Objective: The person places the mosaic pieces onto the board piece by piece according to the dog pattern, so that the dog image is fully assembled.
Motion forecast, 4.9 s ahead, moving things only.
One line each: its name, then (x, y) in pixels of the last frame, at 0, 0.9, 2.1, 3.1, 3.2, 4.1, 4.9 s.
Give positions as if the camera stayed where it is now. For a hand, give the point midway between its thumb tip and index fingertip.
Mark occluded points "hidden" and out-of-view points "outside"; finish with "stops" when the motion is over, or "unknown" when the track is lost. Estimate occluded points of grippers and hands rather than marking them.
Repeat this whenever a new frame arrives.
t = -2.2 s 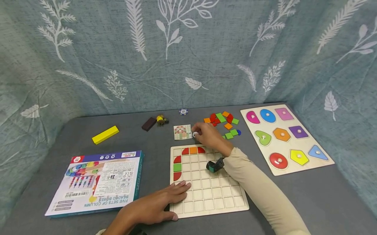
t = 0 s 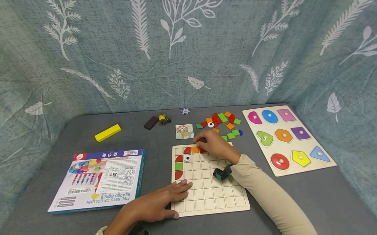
red triangle piece: (216, 124) (216, 124) (215, 124) (197, 150) (195, 152) (195, 158) (196, 158)
right hand: (188, 142) (205, 124) (205, 124) (190, 148) (189, 150) (187, 156) (193, 138)

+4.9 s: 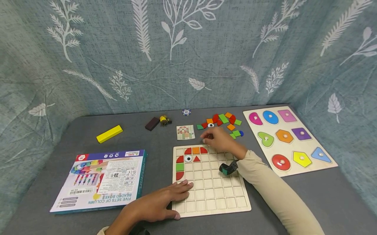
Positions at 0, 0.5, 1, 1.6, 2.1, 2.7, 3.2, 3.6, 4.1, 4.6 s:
white round eye piece: (211, 125) (211, 125) (210, 125) (210, 127) (210, 127) (208, 138) (206, 149) (204, 157) stops
right hand: (194, 139) (203, 127) (203, 124) (202, 126) (200, 126) (200, 136) (197, 146) (195, 153) (195, 155) (200, 141)

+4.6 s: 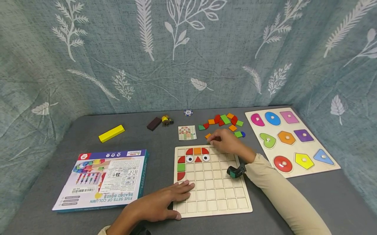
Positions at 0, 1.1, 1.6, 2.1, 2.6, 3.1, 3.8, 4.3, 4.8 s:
red quarter-circle piece: (221, 123) (221, 123) (222, 122) (222, 123) (219, 127) (211, 130) (196, 151) (191, 164) (191, 167)
right hand: (202, 141) (210, 124) (211, 124) (212, 127) (210, 126) (202, 130) (189, 149) (183, 161) (183, 163)

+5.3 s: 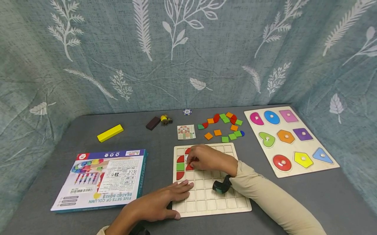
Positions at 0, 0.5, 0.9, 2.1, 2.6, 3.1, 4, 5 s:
red quarter-circle piece: (205, 125) (205, 125) hidden (206, 129) (203, 131) (198, 142) (189, 167) (188, 177)
right hand: (182, 162) (190, 139) (196, 125) (198, 130) (194, 131) (189, 142) (181, 165) (179, 172)

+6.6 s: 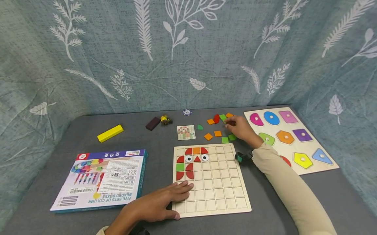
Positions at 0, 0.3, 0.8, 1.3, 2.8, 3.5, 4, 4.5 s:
red quarter-circle piece: (234, 118) (234, 118) (233, 118) (232, 117) (212, 147) (206, 164) stops
right hand: (217, 124) (221, 117) (222, 118) (220, 118) (202, 145) (197, 161) stops

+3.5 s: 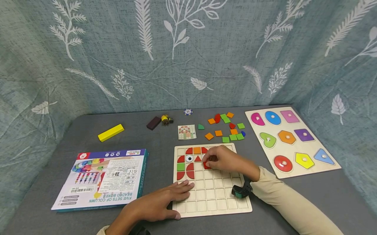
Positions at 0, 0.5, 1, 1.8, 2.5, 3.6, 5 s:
red quarter-circle piece: (232, 126) (232, 126) (232, 126) (232, 126) (232, 126) (228, 122) (210, 165)
right hand: (197, 161) (197, 162) (197, 163) (212, 139) (223, 125) (219, 124) (202, 161)

